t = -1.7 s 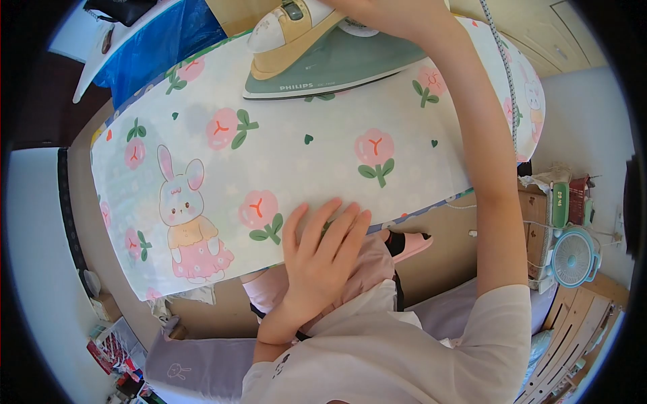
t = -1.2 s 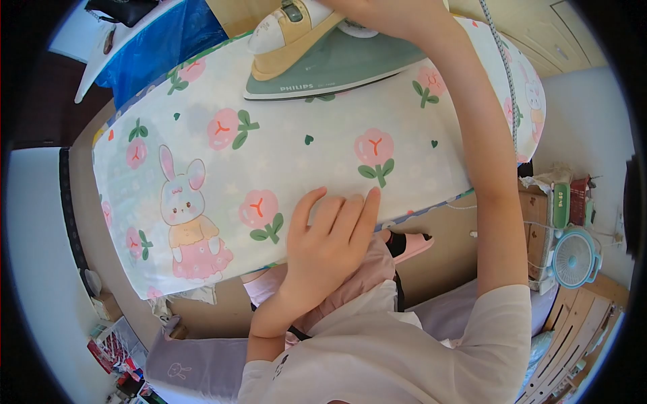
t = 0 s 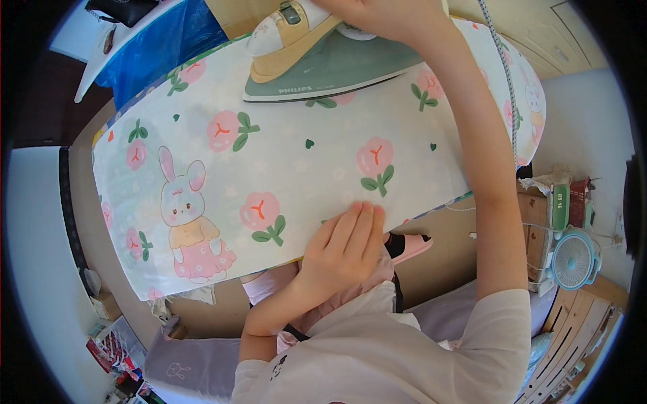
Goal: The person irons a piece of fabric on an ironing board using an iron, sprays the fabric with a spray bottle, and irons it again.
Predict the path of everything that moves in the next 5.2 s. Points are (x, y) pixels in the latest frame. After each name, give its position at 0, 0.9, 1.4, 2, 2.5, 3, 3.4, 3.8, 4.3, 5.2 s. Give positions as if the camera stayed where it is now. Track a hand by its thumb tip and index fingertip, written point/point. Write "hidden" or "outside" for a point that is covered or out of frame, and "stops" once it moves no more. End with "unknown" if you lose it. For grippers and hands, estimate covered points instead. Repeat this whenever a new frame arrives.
green and cream steam iron: (329, 54) (335, 4) (388, 13) (257, 169) (253, 171) (265, 170) (243, 168) (230, 169) (229, 163) (224, 146)
left hand: (366, 223)/(373, 213) (317, 275)/(306, 250) (197, 291)/(168, 281) (192, 287)/(169, 278) (206, 301)/(192, 299) (260, 255)/(272, 247) (273, 244)/(280, 235) (278, 240)/(279, 219) stops
right hand: outside/(361, 13) outside outside (170, 165)/(237, 145) (204, 206)/(236, 158) (245, 229)/(233, 167) (208, 223)/(217, 162) (193, 222)/(199, 169) (188, 212)/(194, 156) (173, 181)/(192, 126)

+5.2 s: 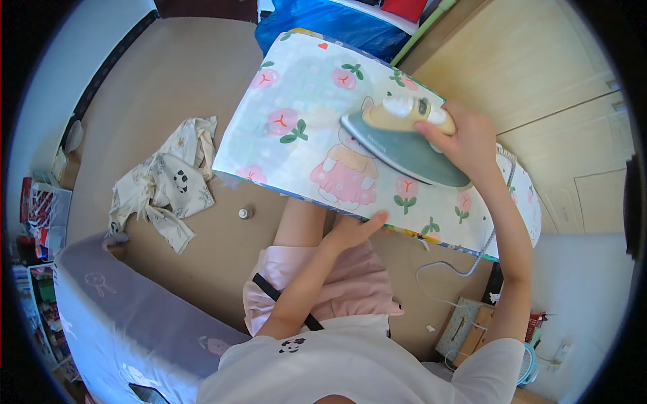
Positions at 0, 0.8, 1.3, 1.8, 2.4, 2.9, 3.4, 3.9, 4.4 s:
green and cream steam iron: (407, 137) (452, 123) (450, 137) (401, 141) (410, 143) stops
white fabric with bunny and flower print: (339, 136) (339, 136) (339, 136) (339, 136) (339, 136) (339, 136) (339, 136) (339, 136) (436, 177)
left hand: (384, 214)/(381, 208) (382, 214)/(379, 215) (331, 196)/(344, 219) (314, 250)/(309, 269) (345, 256)/(326, 271) (342, 261)/(322, 275) (332, 263)/(313, 277) (342, 250)/(321, 264) (306, 218)/(293, 243)
right hand: (419, 128)/(442, 119) (462, 98)/(472, 112) (482, 107)/(467, 112) (434, 104)/(415, 111) (444, 150)/(447, 126) (458, 153)/(462, 131) (500, 162)/(507, 150) (531, 208)/(537, 215) (532, 208)/(538, 214)

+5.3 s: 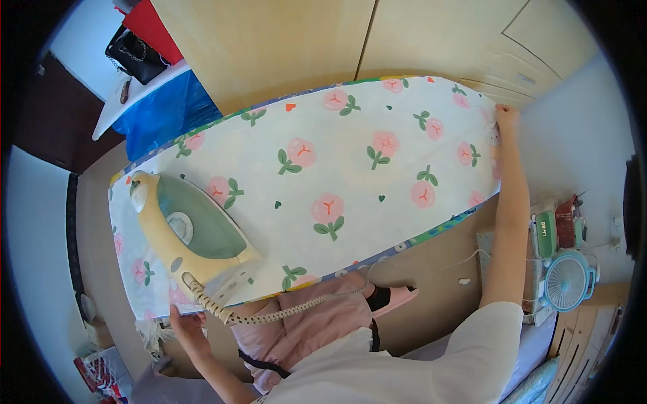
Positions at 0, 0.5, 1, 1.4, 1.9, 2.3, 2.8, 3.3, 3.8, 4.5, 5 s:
green and cream steam iron: (187, 234) (187, 234) (187, 234) (187, 234) (187, 234) (187, 234) (187, 234) (183, 231) (160, 220) (209, 203) (229, 166)
white fabric with bunny and flower print: (303, 185) (290, 193) (279, 187) (273, 196) (282, 198) (159, 243) (161, 246) (155, 259) (160, 249) (202, 220) (201, 224)
left hand: (170, 309)/(184, 299) (160, 299)/(162, 284) (171, 307)/(174, 291) (174, 356)/(196, 341) (182, 363)/(196, 346) (189, 328)/(177, 318) (202, 316)/(193, 308) (184, 320)/(171, 311) (193, 321)/(178, 308) (244, 306)/(231, 292) (230, 306)/(215, 294)
right hand: (495, 105)/(498, 107) (502, 105)/(505, 107) (496, 109)/(504, 107) (484, 141)/(477, 141) (490, 148)/(497, 142) (416, 145)/(416, 113) (462, 108)/(465, 91) (161, 226)/(144, 177) (144, 217)/(110, 162) (149, 190)/(144, 79) (184, 154)/(209, 103)

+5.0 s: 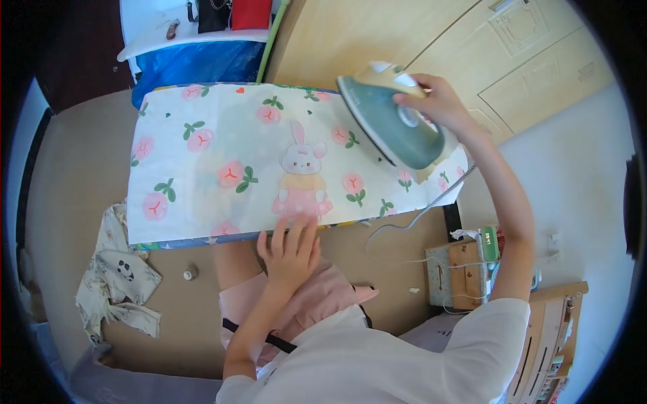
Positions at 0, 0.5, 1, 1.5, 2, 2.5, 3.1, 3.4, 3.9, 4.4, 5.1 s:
green and cream steam iron: (396, 119) (359, 135) stops
left hand: (313, 240)/(312, 220) (287, 237)/(286, 219) (284, 236)/(288, 222) (283, 232)/(283, 219) (286, 234)/(286, 221) stops
right hand: (398, 98)/(403, 84) (355, 112)/(357, 110) (354, 111)/(363, 116) unknown

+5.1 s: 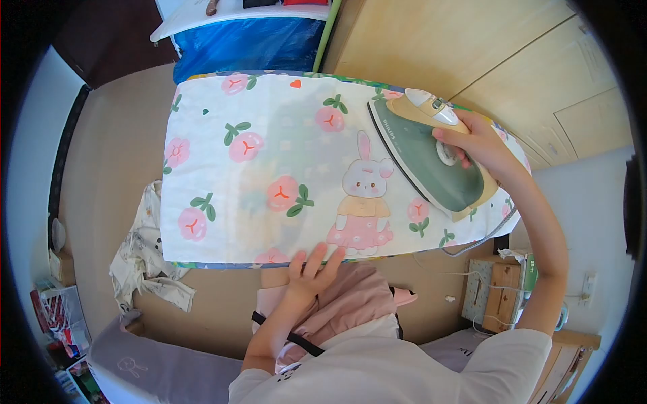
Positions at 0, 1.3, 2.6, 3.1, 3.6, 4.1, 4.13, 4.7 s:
green and cream steam iron: (433, 151) (434, 151) (434, 153) (430, 153) (437, 154) (461, 149) (464, 150) (472, 154)
left hand: (335, 259)/(341, 249) (319, 256)/(331, 250) (325, 257)/(334, 247) (326, 257)/(336, 249) (326, 257)/(339, 250) (326, 263)/(338, 252) (326, 264)/(337, 252) (243, 269)/(225, 233)
right hand: (435, 133)/(440, 133) (435, 136)/(457, 127) (436, 134)/(456, 120) (436, 133)/(457, 114) (443, 135)/(444, 104) (467, 129)/(468, 109) (469, 130)/(470, 110) (476, 131)/(481, 140)

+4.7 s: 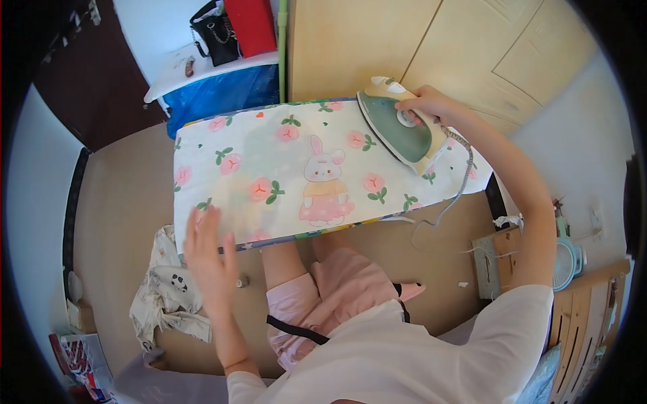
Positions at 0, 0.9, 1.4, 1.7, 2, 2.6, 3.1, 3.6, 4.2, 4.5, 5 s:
green and cream steam iron: (402, 125) (326, 144) (318, 135) (304, 141) (307, 137) (310, 133) (263, 161) (282, 152) (280, 142) (273, 152) (267, 152)
white fabric with bunny and flower print: (321, 169) (321, 169) (321, 169) (295, 180) (297, 177) (326, 176) (326, 176) (326, 176) (326, 176) (339, 177) (329, 187)
left hand: (233, 238)/(219, 214) (193, 231)/(180, 207) (176, 232)/(175, 217) (175, 244)/(187, 234) (144, 244)/(150, 236) (140, 252)/(133, 245) (219, 134)/(231, 129) (267, 115)/(283, 125) (247, 108)/(269, 122) (236, 127)/(258, 138) (227, 137)/(244, 144)
right hand: (397, 106)/(406, 112) (312, 123)/(320, 128) (303, 112)/(315, 119) (291, 123)/(304, 126) (291, 117)/(305, 122) (300, 103)/(309, 117) (254, 119)/(247, 127) (408, 139)/(409, 121) (426, 142)/(429, 124) (468, 134)/(474, 128) (490, 137)/(493, 143)

